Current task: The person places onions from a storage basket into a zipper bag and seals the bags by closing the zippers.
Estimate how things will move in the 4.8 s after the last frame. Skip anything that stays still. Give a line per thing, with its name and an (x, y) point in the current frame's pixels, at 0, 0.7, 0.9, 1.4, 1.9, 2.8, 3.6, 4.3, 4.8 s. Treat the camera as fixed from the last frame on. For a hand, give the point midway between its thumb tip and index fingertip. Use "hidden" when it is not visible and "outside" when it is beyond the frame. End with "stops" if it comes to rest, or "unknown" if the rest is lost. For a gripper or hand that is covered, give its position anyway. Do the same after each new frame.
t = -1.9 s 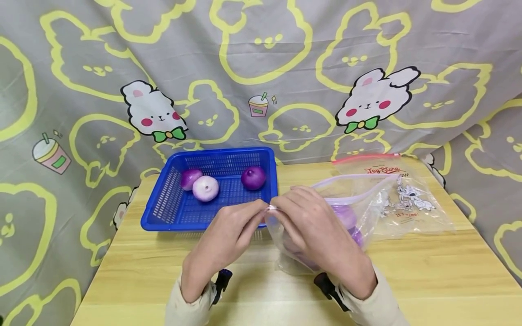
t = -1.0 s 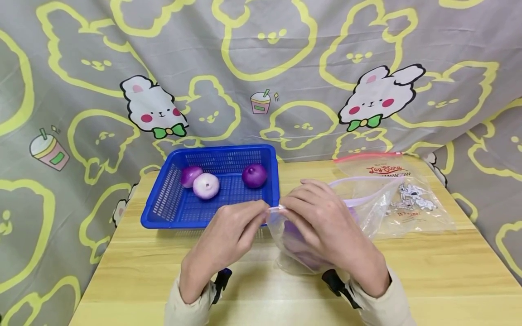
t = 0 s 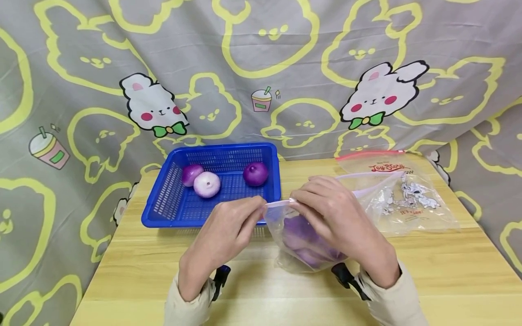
left hand: (263, 215) (264, 215) (264, 215) (263, 215) (262, 215) (262, 212) (261, 209) (257, 207) (256, 207)
right hand: (291, 204) (299, 204) (303, 204) (309, 204) (321, 201) (345, 194) (361, 189) (374, 184) (384, 181)

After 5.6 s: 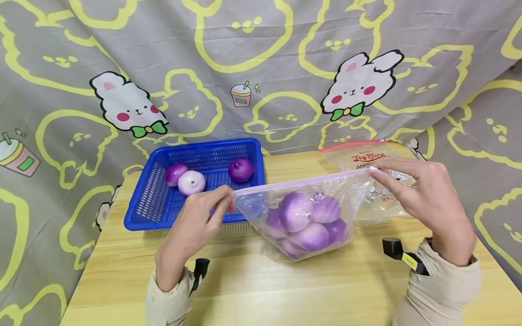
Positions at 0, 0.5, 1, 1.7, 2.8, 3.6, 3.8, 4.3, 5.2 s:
pink-zipper bag of onions: (306, 216) (309, 213) (306, 205) (295, 202) stops
red-zipper Toy Story bag: (378, 180) (378, 180) (378, 180) (378, 180) (378, 180) (390, 196) (399, 199) (419, 196) hidden
left hand: (233, 203) (239, 200) (239, 199) (246, 201) (245, 202) (251, 208) (251, 208) (251, 208) (254, 195)
right hand: (374, 171) (374, 166) (364, 149) (339, 163) (353, 179) (371, 190) (383, 188) (415, 179) (327, 202)

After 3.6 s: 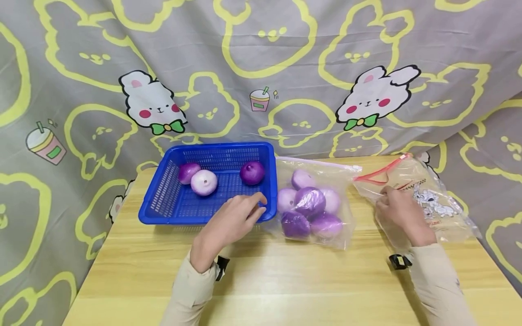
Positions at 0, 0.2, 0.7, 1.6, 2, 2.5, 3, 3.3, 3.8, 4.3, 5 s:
red-zipper Toy Story bag: (418, 199) (429, 201) (453, 198) (315, 184) (275, 195) (276, 203) (309, 197) (310, 194) (295, 172) (272, 173) (252, 235)
left hand: (266, 208) (266, 209) (266, 208) (272, 196) (270, 196) (284, 213) (299, 223) (298, 222) (275, 196) (246, 187) (253, 201)
right hand: (382, 199) (395, 197) (429, 190) (345, 206) (310, 221) (341, 221) (302, 203) (305, 201) (338, 190) (344, 192) (332, 202)

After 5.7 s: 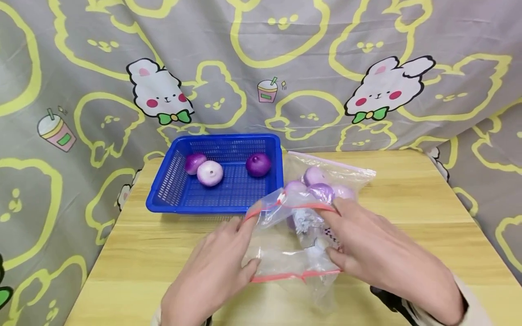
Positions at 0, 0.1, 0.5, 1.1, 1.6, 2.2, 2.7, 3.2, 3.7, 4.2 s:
red-zipper Toy Story bag: (295, 242) (292, 247) (306, 225) (313, 225) (318, 227) (313, 231) (312, 223) (318, 220) (324, 224) (326, 224)
left hand: (260, 237) (256, 244) (273, 218) (284, 228) (283, 234) (283, 227) (279, 203) (266, 180) (266, 169) (267, 166)
right hand: (323, 233) (316, 235) (316, 210) (347, 227) (348, 235) (327, 221) (336, 213) (339, 209) (338, 207) (341, 211)

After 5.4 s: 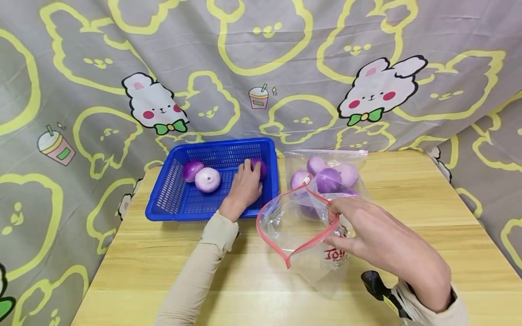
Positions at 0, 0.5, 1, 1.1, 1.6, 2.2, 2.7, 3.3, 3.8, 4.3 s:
dark purple onion: (256, 170) (250, 182) (246, 185) (245, 185) (242, 185) (238, 182) (240, 180) (241, 180) (246, 182) (251, 186)
left hand: (260, 173) (254, 182) (250, 184) (249, 184) (247, 185) (241, 180) (244, 178) (246, 178) (252, 181) (257, 187)

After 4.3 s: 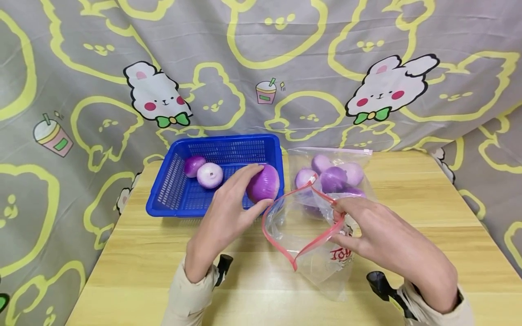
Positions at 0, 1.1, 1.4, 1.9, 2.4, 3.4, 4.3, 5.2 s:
red-zipper Toy Story bag: (312, 235) (313, 232) (312, 236) (313, 230) (313, 230) (314, 225) (318, 232) (325, 245)
dark purple onion: (263, 184) (302, 218) (301, 217) (317, 226) (318, 252) (318, 252) (318, 252) (318, 278)
left hand: (267, 185) (309, 219) (309, 221) (307, 219) (302, 220) (278, 197) (292, 221) (297, 242)
right hand: (334, 232) (339, 229) (337, 230) (336, 226) (342, 225) (340, 222) (338, 179) (346, 185)

